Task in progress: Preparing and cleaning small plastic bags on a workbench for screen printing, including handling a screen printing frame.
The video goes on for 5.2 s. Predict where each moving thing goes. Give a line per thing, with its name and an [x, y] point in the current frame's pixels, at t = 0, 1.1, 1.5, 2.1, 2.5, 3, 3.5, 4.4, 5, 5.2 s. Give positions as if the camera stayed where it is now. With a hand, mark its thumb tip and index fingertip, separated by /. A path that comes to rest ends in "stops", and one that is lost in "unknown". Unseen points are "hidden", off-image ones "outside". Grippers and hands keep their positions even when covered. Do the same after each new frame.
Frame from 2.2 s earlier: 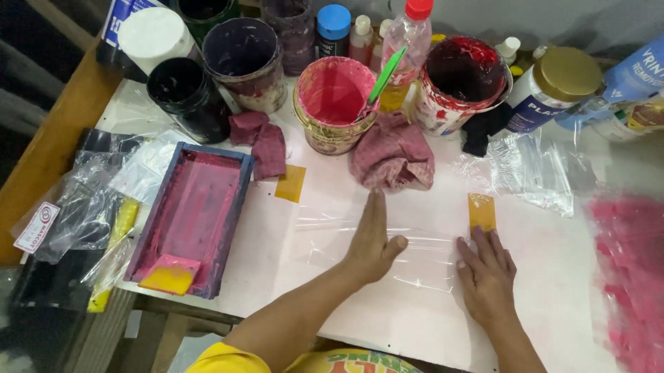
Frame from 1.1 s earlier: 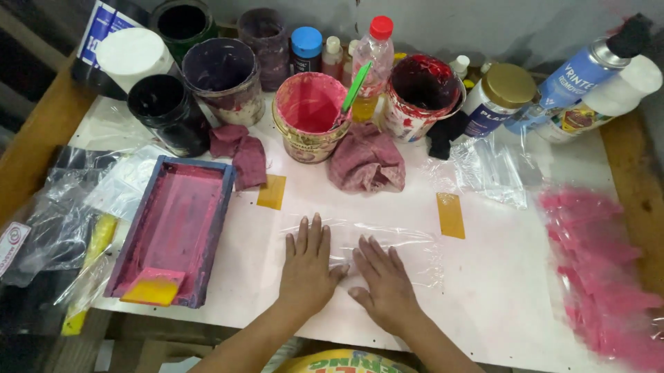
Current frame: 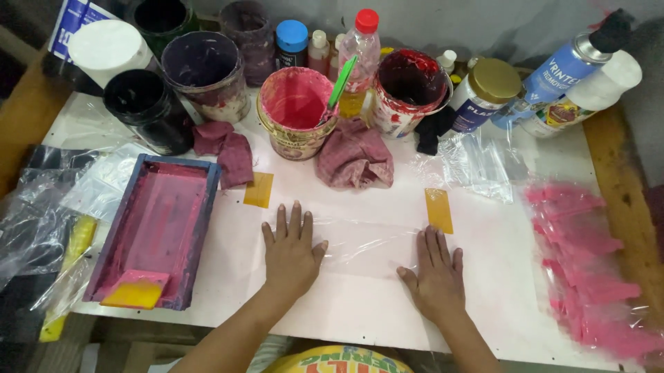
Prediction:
left hand: [324, 243]/[310, 213] [291, 217]/[300, 210] [361, 266]/[358, 238] [342, 246]/[344, 225] [345, 252]/[342, 224] [349, 258]/[343, 222] [338, 250]/[324, 211] [165, 236]/[146, 214] [111, 235]/[113, 238] [115, 239]/[118, 239]
right hand: [402, 266]/[422, 232] [401, 265]/[422, 232] [403, 266]/[425, 234] [378, 304]/[383, 265] [386, 293]/[408, 255] [383, 285]/[406, 246] [394, 262]/[414, 228] [327, 272]/[323, 245] [198, 239]/[212, 263] [197, 241]/[212, 263]

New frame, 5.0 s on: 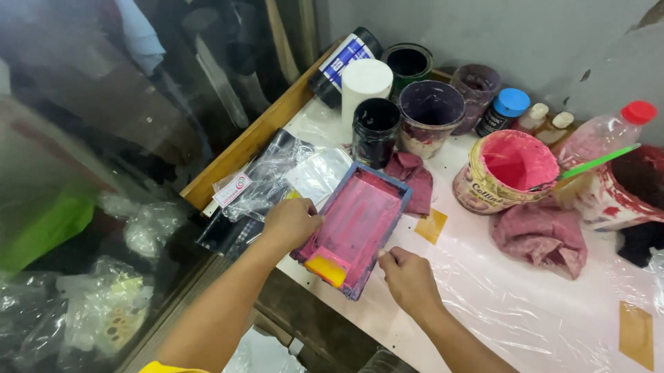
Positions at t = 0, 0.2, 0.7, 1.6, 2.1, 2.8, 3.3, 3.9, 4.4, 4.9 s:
blue screen printing frame with pink mesh and yellow squeegee: [353, 228] [354, 228] [358, 227] [552, 349] [595, 370] [579, 366] [572, 364] [574, 360] [575, 361] [589, 369]
left hand: [320, 217]/[313, 219] [318, 220]/[315, 221] [325, 218]/[314, 218] [498, 338]/[489, 330] [531, 364]/[530, 360] [516, 361]/[512, 355] [504, 355]/[502, 351] [505, 352]/[503, 347] [507, 356]/[506, 350] [529, 369]/[524, 354]
right hand: [382, 250]/[385, 275] [378, 250]/[381, 275] [378, 254]/[377, 264] outside outside outside outside outside outside outside

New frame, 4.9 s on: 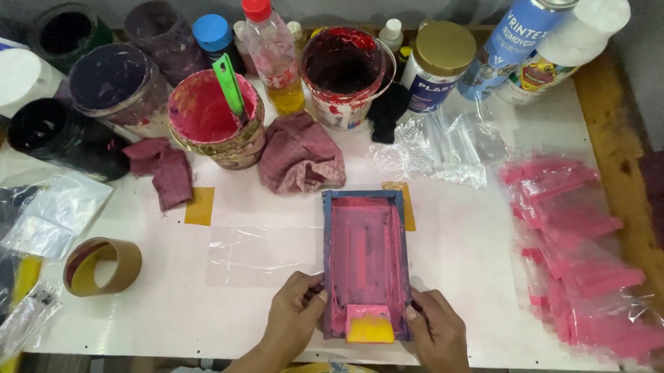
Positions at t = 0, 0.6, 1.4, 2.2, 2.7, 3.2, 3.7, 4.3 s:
blue screen printing frame with pink mesh and yellow squeegee: [365, 263] [364, 265] [374, 262] stops
left hand: [325, 292]/[327, 276] [325, 294]/[326, 276] [326, 294]/[340, 275] [329, 295]/[339, 271] [335, 299]/[341, 273] [335, 300]/[341, 274] [328, 298]/[340, 273] [329, 299]/[339, 274]
right hand: [412, 309]/[408, 288] [410, 312]/[407, 290] [421, 312]/[421, 290] [426, 309]/[424, 290] stops

